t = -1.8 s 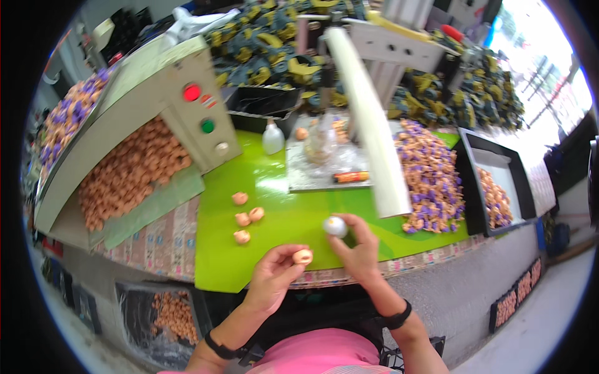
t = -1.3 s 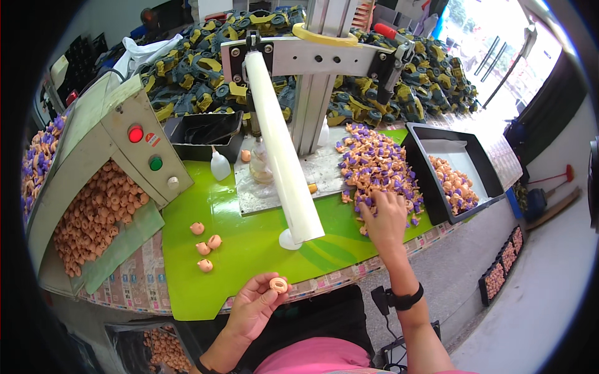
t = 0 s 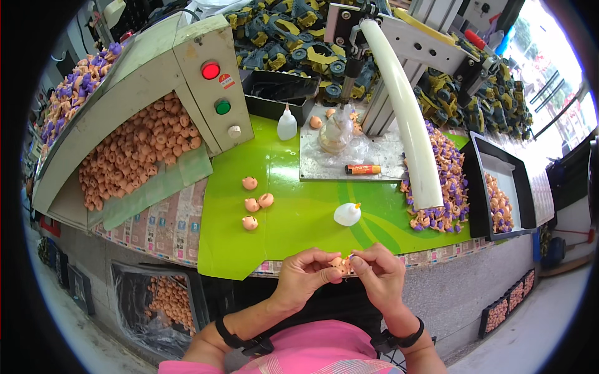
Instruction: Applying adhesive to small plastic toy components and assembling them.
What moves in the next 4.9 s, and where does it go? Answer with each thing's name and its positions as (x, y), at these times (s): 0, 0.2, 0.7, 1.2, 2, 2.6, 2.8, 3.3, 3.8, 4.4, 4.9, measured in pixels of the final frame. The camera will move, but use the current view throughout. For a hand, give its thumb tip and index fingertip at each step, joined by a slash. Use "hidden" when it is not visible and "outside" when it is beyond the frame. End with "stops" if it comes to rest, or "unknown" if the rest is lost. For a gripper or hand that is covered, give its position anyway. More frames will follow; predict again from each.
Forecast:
long white press lever: (406, 108) (406, 108) (416, 106) outside outside outside outside outside outside outside (401, 65)
peach doll head: (338, 266) (339, 266) (307, 245) (283, 236) (253, 206) (277, 201) (275, 196) (312, 155) (328, 138) (334, 139) hidden
purple and peach doll body: (349, 266) (350, 264) (312, 232) (286, 224) (248, 196) (273, 189) (271, 184) (308, 145) hidden hidden hidden
assembled purple and peach doll: hidden hidden hidden (325, 130) (482, 176) hidden hidden hidden hidden hidden hidden
left hand: (337, 273)/(339, 258) (337, 271)/(339, 258) (303, 247)/(302, 239) (279, 239)/(278, 231) (249, 207)/(253, 194) (274, 201)/(275, 191) (269, 197)/(271, 188) (312, 154)/(314, 154) (335, 140)/(330, 133) (337, 142)/(331, 132) (327, 174)/(322, 140)
right hand: (352, 262)/(355, 257) (352, 261)/(354, 254) (374, 158)/(360, 115) (386, 75)/(382, 63) (476, 180)/(478, 171) (489, 214)/(497, 195) (490, 210)/(498, 191) (500, 208)/(506, 196) (422, 193)/(420, 176) outside (382, 225)/(387, 202)

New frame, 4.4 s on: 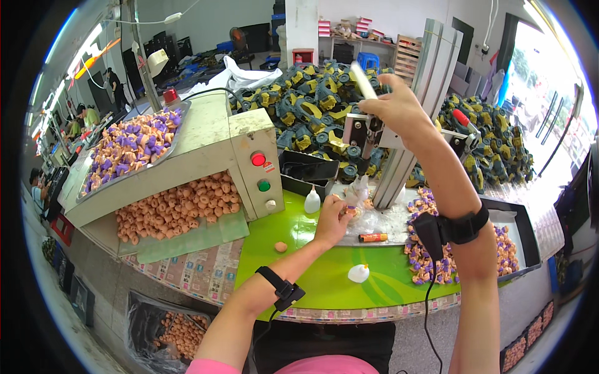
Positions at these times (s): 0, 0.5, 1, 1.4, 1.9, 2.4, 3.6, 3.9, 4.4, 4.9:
white glue bottle with yellow nozzle: (358, 273) (358, 273) (358, 273) (358, 273) (357, 275) (353, 283) (366, 289) (370, 293) stops
long white press lever: (363, 82) (385, 178) (388, 195) stops
peach doll head: (293, 260) (293, 260) (293, 260) (298, 256) (294, 248) (300, 249) (320, 275) (328, 280) (332, 283) (333, 283)
peach doll head: (280, 262) (280, 262) hidden hidden hidden (288, 258) (317, 290) (323, 295) stops
peach doll head: hidden hidden hidden hidden hidden (283, 268) (309, 299) (314, 304) stops
left hand: (351, 214)/(347, 206) (343, 241)/(339, 214) (295, 265)/(289, 239) (302, 263)/(301, 251) (299, 254)/(299, 244) (283, 243)/(296, 239) (308, 271)/(322, 276) (318, 278)/(330, 278) (322, 281)/(331, 279) (324, 282)/(332, 280)
right hand: (361, 103)/(378, 82) (369, 273)/(373, 260) (370, 292)/(379, 267) (353, 287)/(366, 261) (350, 282)/(356, 270) (347, 290)/(351, 279) (354, 302)/(363, 281) (354, 305)/(376, 288) stops

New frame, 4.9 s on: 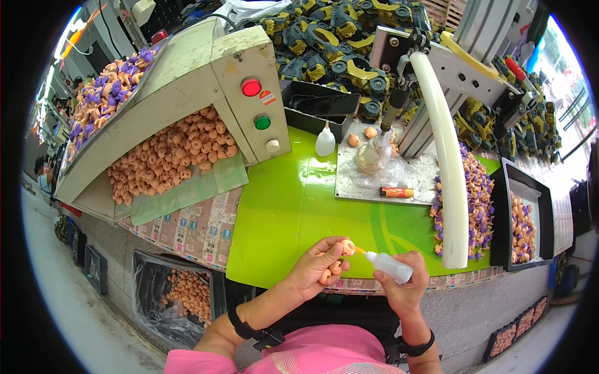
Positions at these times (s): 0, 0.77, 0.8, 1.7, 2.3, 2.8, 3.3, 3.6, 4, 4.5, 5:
white glue bottle with yellow nozzle: (392, 267) (380, 242) (378, 241) (371, 236) stops
long white press lever: (446, 152) (446, 152) (446, 152) (446, 152) (446, 152) (446, 152) (429, 153) (425, 7) (400, 9) stops
peach doll head: (346, 248) (341, 246) (340, 245) (345, 261) (362, 273) (365, 284) (345, 262) (338, 253) (305, 229) (322, 224) (348, 170)
peach doll head: (336, 267) (332, 267) (331, 267) (338, 281) hidden hidden (331, 280) (327, 274) (295, 252) (311, 245) (331, 189)
peach doll head: (325, 277) (321, 277) (320, 277) (326, 289) hidden hidden (320, 287) (315, 282) (286, 262) (300, 254) hidden
purple and peach doll body: hidden hidden hidden (436, 228) (379, 277) (376, 285) (353, 253) (341, 240) (302, 217) (321, 212) (345, 158)
left hand: (336, 245)/(346, 242) (330, 246)/(342, 239) (328, 245)/(341, 240) (332, 254)/(347, 262) (357, 268)/(366, 269) (362, 275)/(366, 283) (336, 253)/(347, 267) (328, 246)/(340, 253) (295, 227)/(306, 227) (316, 221)/(324, 219) (347, 167)/(350, 170)
right hand: (372, 275)/(394, 260) (372, 251)/(387, 240) (369, 249)/(383, 237) (433, 231)/(440, 224) (377, 285)/(383, 273) (375, 294)/(381, 285) (407, 237)/(403, 210) (435, 37)/outside (393, 196)/(387, 180) (386, 196)/(386, 173) (506, 236)/(517, 228)

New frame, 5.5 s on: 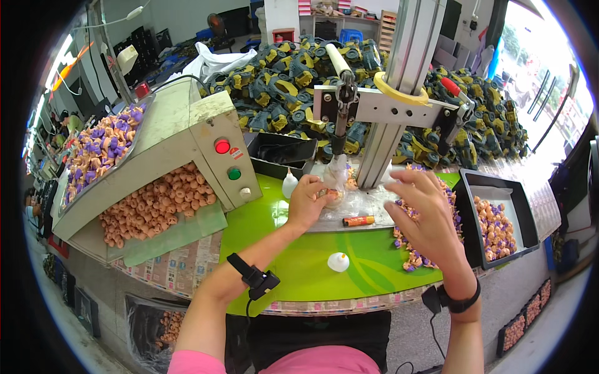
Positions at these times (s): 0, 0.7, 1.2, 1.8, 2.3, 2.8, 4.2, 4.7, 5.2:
white glue bottle with yellow nozzle: (339, 262) (339, 262) (339, 262) (355, 273) (366, 276) (361, 275) (339, 254) stops
long white press lever: (337, 60) (357, 117) (371, 180) stops
peach doll head: hidden hidden (309, 250) (314, 265) (322, 270) (323, 271) (310, 272) (324, 278) (331, 287)
peach doll head: hidden hidden (298, 256) (299, 285) (303, 290) (304, 290) (294, 293) (306, 296) (310, 303)
left hand: (333, 199)/(329, 191) (333, 202)/(330, 192) (305, 245)/(307, 236) (302, 259)/(315, 257) (312, 264)/(326, 265) (312, 263)/(328, 266) (301, 271)/(310, 265) (310, 269)/(325, 272) (323, 283)/(334, 281)
right hand: (392, 206)/(394, 185) (372, 106)/(382, 65) (351, 262)/(371, 225) (345, 283)/(358, 262) (357, 281)/(372, 267) (353, 282)/(367, 267) (342, 265)/(350, 249) (397, 243)/(402, 236) (346, 298)/(346, 287)

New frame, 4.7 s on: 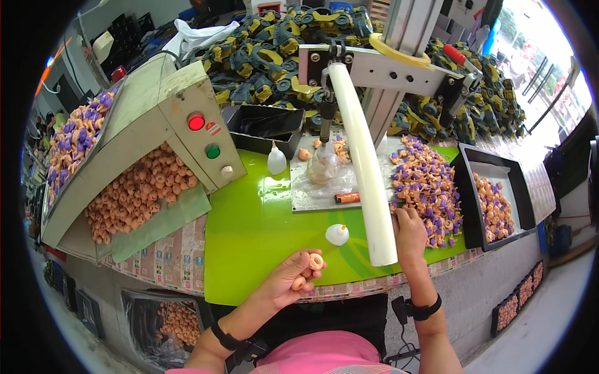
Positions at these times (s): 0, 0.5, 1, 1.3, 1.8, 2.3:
long white press lever: (364, 157) (364, 157) (364, 157) (364, 157) (354, 27) (329, 19)
peach doll head: (316, 262) (325, 271) (330, 281) (331, 281) (301, 259) (272, 247)
peach doll head: (299, 282) (303, 289) hidden hidden hidden (256, 273)
purple and peach doll body: hidden (340, 275) (343, 282) (343, 280) (307, 250) (270, 236)
left hand: (301, 252)/(317, 255) (315, 267)/(327, 264) (325, 276)/(332, 277) (326, 276)/(331, 278) (291, 255)/(301, 262) (264, 246)/(276, 243)
right hand: (393, 220)/(398, 212) (342, 283)/(340, 271) (348, 289)/(343, 279) (351, 287)/(344, 277) (377, 34)/outside (350, 181)/(346, 172)

